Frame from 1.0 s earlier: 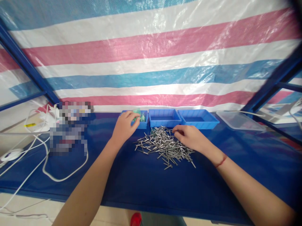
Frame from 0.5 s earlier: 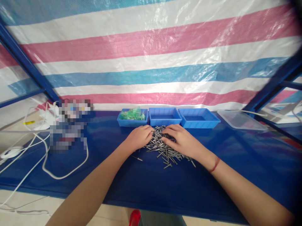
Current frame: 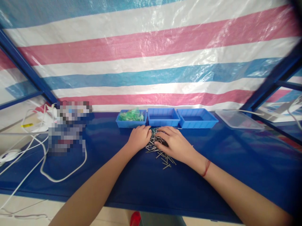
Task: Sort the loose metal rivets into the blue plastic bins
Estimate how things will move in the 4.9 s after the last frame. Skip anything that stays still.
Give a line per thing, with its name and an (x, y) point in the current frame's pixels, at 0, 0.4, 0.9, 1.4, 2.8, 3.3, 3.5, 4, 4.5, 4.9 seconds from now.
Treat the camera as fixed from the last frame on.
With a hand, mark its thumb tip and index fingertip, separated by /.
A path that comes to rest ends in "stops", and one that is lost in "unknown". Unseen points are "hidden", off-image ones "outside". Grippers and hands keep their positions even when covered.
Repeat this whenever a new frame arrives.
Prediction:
small green plastic bag: (154, 132) (155, 131) (154, 126) (145, 127) (158, 124) (160, 123) (160, 120) (159, 124) (131, 115) (133, 115)
left hand: (150, 130)/(151, 127) (150, 131)/(150, 132) (148, 123)/(149, 124) (139, 119)/(143, 118) (154, 123)/(154, 124) (152, 121)/(152, 124) (152, 121)/(153, 120) (152, 123)/(151, 117) (126, 116)/(129, 114) (130, 117)/(130, 117)
right hand: (156, 143)/(155, 136) (155, 144)/(152, 136) (164, 130)/(160, 126) (169, 125)/(160, 121) (162, 130)/(163, 134) (169, 124)/(167, 127) (171, 122)/(168, 123) (168, 126)/(170, 121) (171, 125)/(173, 120) (171, 125)/(171, 122)

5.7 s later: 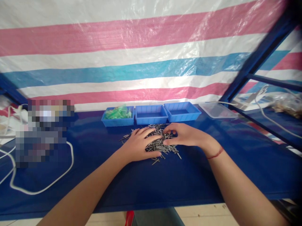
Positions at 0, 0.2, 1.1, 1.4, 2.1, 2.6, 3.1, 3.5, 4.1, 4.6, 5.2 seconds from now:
small pale green plastic bag: hidden hidden hidden hidden hidden (155, 136) (155, 127) (152, 125) (154, 124) (137, 112) (120, 111)
left hand: (161, 155)/(163, 137) (157, 145)/(157, 137) (164, 154)/(160, 132) (165, 152)/(159, 130) (163, 152)/(156, 129) (165, 153)/(156, 128) (151, 131)/(152, 127) (147, 126)/(148, 130) (146, 123)/(147, 125) (129, 114)/(129, 111) (117, 117)/(113, 108)
right hand: (166, 142)/(164, 136) (169, 139)/(165, 137) (153, 140)/(161, 139) (158, 135)/(160, 135) (161, 143)/(158, 137) (160, 141)/(161, 139) (158, 127)/(158, 118) (158, 124)/(159, 123) (161, 121)/(160, 122) (160, 123)/(162, 114) (162, 124)/(161, 120)

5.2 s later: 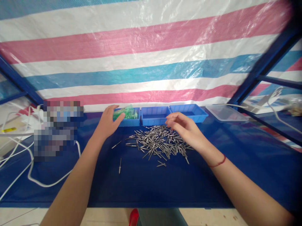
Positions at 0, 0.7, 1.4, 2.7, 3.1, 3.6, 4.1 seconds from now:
left hand: (124, 116)/(121, 108) (148, 164)/(146, 132) (158, 144)/(157, 129) (155, 137)/(155, 128) (154, 125)/(158, 122) (161, 132)/(164, 133) (162, 132)/(162, 133)
right hand: (169, 125)/(168, 121) (167, 164)/(161, 129) (163, 142)/(159, 132) (162, 129)/(157, 127) (162, 149)/(166, 148) (168, 133)/(170, 137) (165, 128)/(165, 129)

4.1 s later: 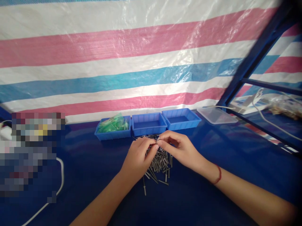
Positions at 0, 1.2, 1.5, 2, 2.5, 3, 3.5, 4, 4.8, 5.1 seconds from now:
metal rivet: (157, 143) (156, 122) (148, 126) stops
metal rivet: hidden hidden hidden hidden hidden (155, 145) (155, 143) (154, 144) (156, 128) hidden
left hand: (156, 146)/(156, 148) (149, 142)/(148, 138) (150, 154)/(154, 155) (158, 164)/(156, 162) (154, 148)/(155, 150) (154, 146)/(153, 149) (155, 147)/(156, 151) (155, 149)/(155, 148) (150, 153)/(154, 151) (157, 168)/(157, 162)
right hand: (159, 143)/(159, 143) (159, 127)/(156, 127) (158, 130)/(157, 124) (158, 146)/(153, 141) (156, 150)/(151, 148) (155, 149)/(154, 147) (157, 144)/(158, 144) (159, 145)/(157, 144) (160, 130)/(160, 127) (160, 141)/(157, 137)

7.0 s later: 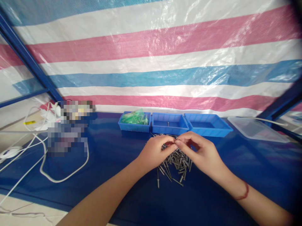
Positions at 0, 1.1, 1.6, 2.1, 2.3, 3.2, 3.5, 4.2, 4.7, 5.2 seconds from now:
left hand: (178, 146)/(178, 148) (169, 150)/(175, 149) (178, 166)/(176, 164) (173, 139)/(173, 141) (174, 140)/(174, 141) (177, 143)/(177, 139) (178, 143)/(178, 143) (176, 140)/(173, 138) (173, 155)/(178, 152) (177, 167)/(177, 163)
right hand: (178, 144)/(177, 143) (180, 128)/(180, 125) (180, 142)/(177, 138) (175, 147)/(171, 147) (174, 146)/(172, 148) (181, 139)/(179, 140) (180, 140)/(178, 139) (177, 142)/(176, 145) (180, 129)/(179, 126) (176, 148)/(171, 146)

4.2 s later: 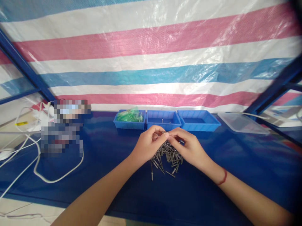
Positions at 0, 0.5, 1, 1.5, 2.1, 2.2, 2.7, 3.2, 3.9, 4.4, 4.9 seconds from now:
left hand: (167, 135)/(165, 134) (165, 149)/(170, 147) (169, 161)/(170, 157) (169, 163)/(168, 160) (168, 141)/(167, 143) (167, 140)/(167, 142) (167, 135)/(165, 135) (167, 134)/(166, 136) (167, 136)/(169, 135) (162, 141)/(165, 140) (169, 152)/(168, 153)
right hand: (169, 137)/(167, 140) (172, 125)/(172, 122) (167, 143)/(163, 141) (167, 144)/(164, 145) (169, 136)/(168, 139) (168, 137)/(167, 141) (168, 136)/(167, 144) (167, 138)/(167, 146) (170, 136)/(169, 138) (171, 124)/(172, 118) (174, 135)/(171, 133)

